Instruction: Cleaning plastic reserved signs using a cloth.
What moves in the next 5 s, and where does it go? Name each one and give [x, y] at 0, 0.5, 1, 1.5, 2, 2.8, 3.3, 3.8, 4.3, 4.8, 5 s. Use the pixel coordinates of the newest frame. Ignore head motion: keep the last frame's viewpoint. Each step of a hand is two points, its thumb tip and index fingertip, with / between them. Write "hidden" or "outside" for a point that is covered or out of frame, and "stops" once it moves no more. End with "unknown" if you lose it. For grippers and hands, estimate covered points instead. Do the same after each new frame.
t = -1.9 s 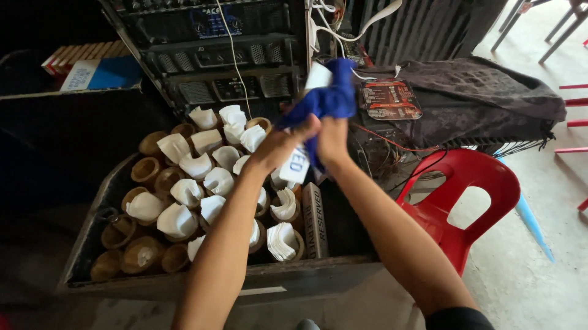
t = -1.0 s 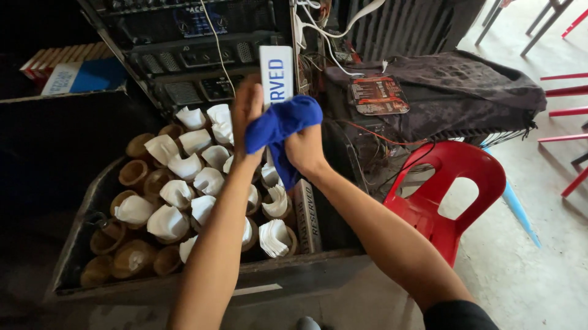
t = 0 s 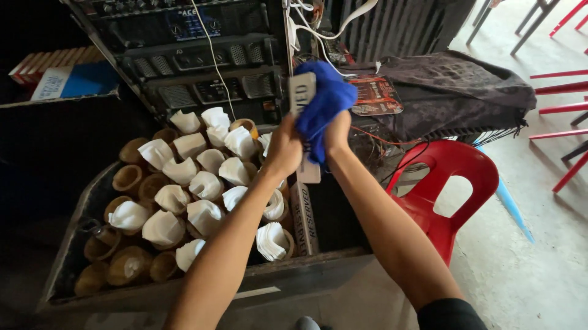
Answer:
blue cloth: [325, 101] [265, 130] [298, 124] [332, 101] [301, 98] [294, 150] [315, 118] [321, 112] [333, 96] [336, 97] [326, 97]
white plastic reserved sign: [305, 124] [216, 89] [287, 92] [315, 152] [288, 141] [250, 111] [299, 115] [305, 129] stops
white plastic reserved sign: [305, 218] [305, 218] [305, 218] [305, 218] [305, 218] [305, 218] [305, 218] [305, 218] [305, 218] [315, 209] [317, 198]
left hand: [302, 125]/[308, 114] [199, 95]/[213, 87] [296, 103]/[285, 73] [308, 118]/[304, 136] [285, 111]/[288, 97] [226, 91]/[235, 87] [308, 173]/[305, 167] [310, 194]/[303, 185] [304, 190]/[306, 183] [311, 184]/[303, 177] [315, 167]/[312, 154]
right hand: [331, 92]/[317, 95] [263, 134]/[255, 110] [278, 123]/[279, 108] [354, 85]/[336, 82] [312, 103]/[307, 84] [287, 121]/[274, 123] [311, 117]/[321, 127] [323, 120]/[330, 122] [339, 87]/[336, 83] [342, 86]/[342, 74] [343, 93]/[334, 81]

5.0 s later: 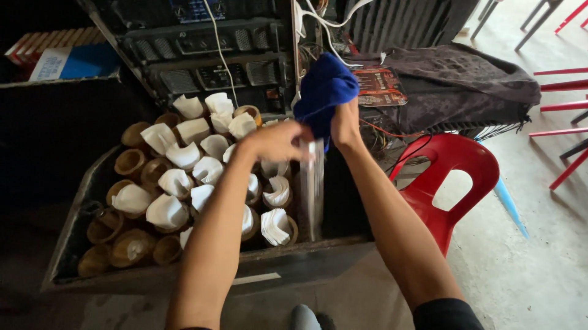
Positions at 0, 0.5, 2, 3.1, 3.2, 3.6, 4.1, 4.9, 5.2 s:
blue cloth: [324, 90] [291, 100] [265, 106] [247, 121] [252, 115] [279, 91] [250, 121] [272, 122] [274, 123]
white plastic reserved sign: [312, 188] [279, 110] [245, 100] [215, 88] [235, 86] [269, 122] [220, 94] [240, 98] [243, 88]
left hand: [312, 160]/[309, 146] [258, 70]/[255, 49] [224, 73]/[204, 55] [202, 75]/[187, 53] [225, 75]/[218, 48] [263, 83]/[260, 58] [192, 75]/[211, 61] [242, 80]/[204, 59] [242, 79]/[231, 72]
right hand: [342, 86]/[333, 73] [286, 108]/[284, 97] [266, 104]/[257, 107] [260, 132]/[245, 114] [261, 128]/[251, 107] [274, 98]/[270, 91] [265, 137]/[257, 127] [269, 130]/[269, 115] [276, 124]/[283, 115]

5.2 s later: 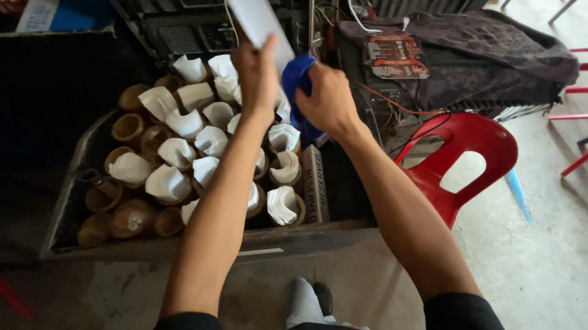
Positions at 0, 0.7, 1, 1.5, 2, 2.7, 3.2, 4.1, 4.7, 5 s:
blue cloth: [297, 87] [325, 54] [370, 37] [389, 45] [286, 87] [401, 68] [332, 74] [351, 57] [328, 83] [357, 70]
white plastic reserved sign: [266, 41] [311, 46] [342, 84] [360, 56] [262, 4] [359, 77] [339, 18] [355, 19] [365, 19] [343, 72]
left hand: [263, 31]/[250, 22] [308, 67]/[301, 39] [340, 94]/[339, 74] [339, 78]/[339, 72] [257, 34]/[270, 34] [338, 72]/[339, 106] [306, 43]/[314, 58] [320, 67]/[327, 35] [335, 62]/[335, 41] [334, 81]/[323, 97]
right hand: [299, 88]/[308, 79] [324, 53]/[314, 42] [382, 29]/[369, 23] [399, 38]/[392, 33] [292, 74]/[285, 57] [432, 32]/[393, 26] [332, 50]/[332, 42] [368, 38]/[363, 25] [334, 57]/[340, 44] [389, 41]/[376, 41]

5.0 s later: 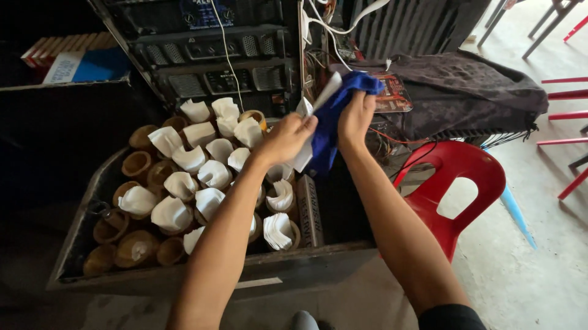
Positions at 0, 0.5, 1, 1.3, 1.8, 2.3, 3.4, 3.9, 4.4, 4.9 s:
blue cloth: [338, 110] [299, 124] [317, 125] [318, 121] [322, 110] [322, 105] [307, 112] [279, 65] [269, 97] [300, 71]
white plastic reserved sign: [317, 115] [297, 81] [294, 104] [286, 116] [288, 130] [297, 154] stops
white plastic reserved sign: [310, 211] [310, 211] [310, 211] [310, 211] [310, 211] [310, 211] [278, 117] [274, 120] [259, 115] [282, 101]
left hand: [318, 120]/[310, 133] [281, 103]/[284, 102] [306, 133]/[305, 114] [324, 150]/[317, 116] [314, 159]/[307, 152] [307, 186]/[311, 180] [265, 78]/[264, 69] [268, 86]/[266, 70] [258, 86]/[259, 72] [299, 102]/[266, 66]
right hand: [362, 86]/[352, 86] [297, 105]/[296, 98] [327, 107]/[337, 105] [331, 112]/[336, 110] [324, 101]/[337, 96] [319, 94]/[342, 88] [303, 107]/[289, 103] [298, 69]/[274, 55] [273, 117]/[261, 98] [307, 93]/[298, 97]

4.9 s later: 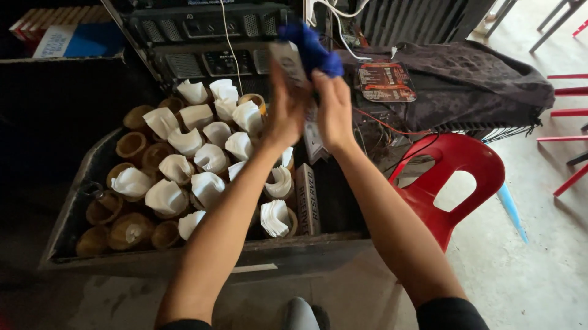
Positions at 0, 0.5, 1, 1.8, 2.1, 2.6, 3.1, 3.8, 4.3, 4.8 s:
blue cloth: [314, 50] [279, 79] [285, 57] [343, 48] [264, 98] [335, 68] [292, 76] [368, 63] [345, 83] [293, 92]
white plastic reserved sign: [294, 82] [272, 65] [268, 59] [321, 82] [230, 50] [307, 102] [279, 62] [327, 105] [299, 91] [282, 72]
left hand: [311, 84]/[278, 44] [257, 62]/[242, 34] [280, 70]/[269, 54] [328, 82]/[330, 54] [212, 48]/[202, 30] [321, 78]/[318, 46] [274, 55]/[278, 41] [351, 103]/[329, 60] [293, 67]/[302, 58] [277, 75]/[280, 61]
right hand: [320, 75]/[310, 79] [280, 113]/[277, 73] [285, 96]/[288, 90] [337, 65]/[332, 72] [283, 124]/[279, 115] [321, 83]/[335, 69] [294, 103]/[293, 75] [349, 73]/[365, 54] [335, 82]/[347, 65] [296, 93]/[300, 82]

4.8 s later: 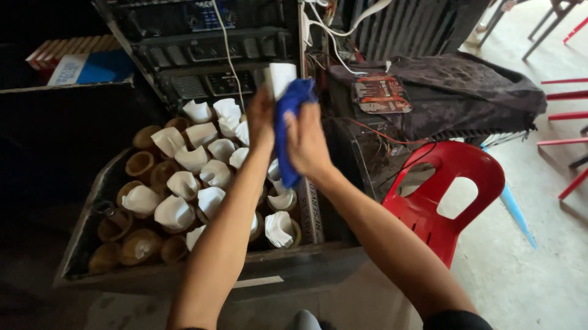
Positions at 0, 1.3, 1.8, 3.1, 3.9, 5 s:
blue cloth: [290, 115] [344, 101] [353, 96] [339, 101] [270, 108] [325, 76]
white plastic reserved sign: [280, 96] [296, 89] [317, 126] stops
white plastic reserved sign: [311, 213] [311, 213] [311, 213] [327, 206] [281, 102] [300, 125]
left hand: [276, 99]/[279, 86] [314, 110]/[307, 95] [333, 139]/[317, 138] [329, 182]/[321, 166] [257, 86]/[260, 70] [311, 99]/[311, 76]
right hand: [293, 115]/[297, 105] [350, 91]/[350, 94] [362, 91]/[364, 94] [355, 95]/[350, 95] [279, 129]/[282, 101] [333, 77]/[331, 57]

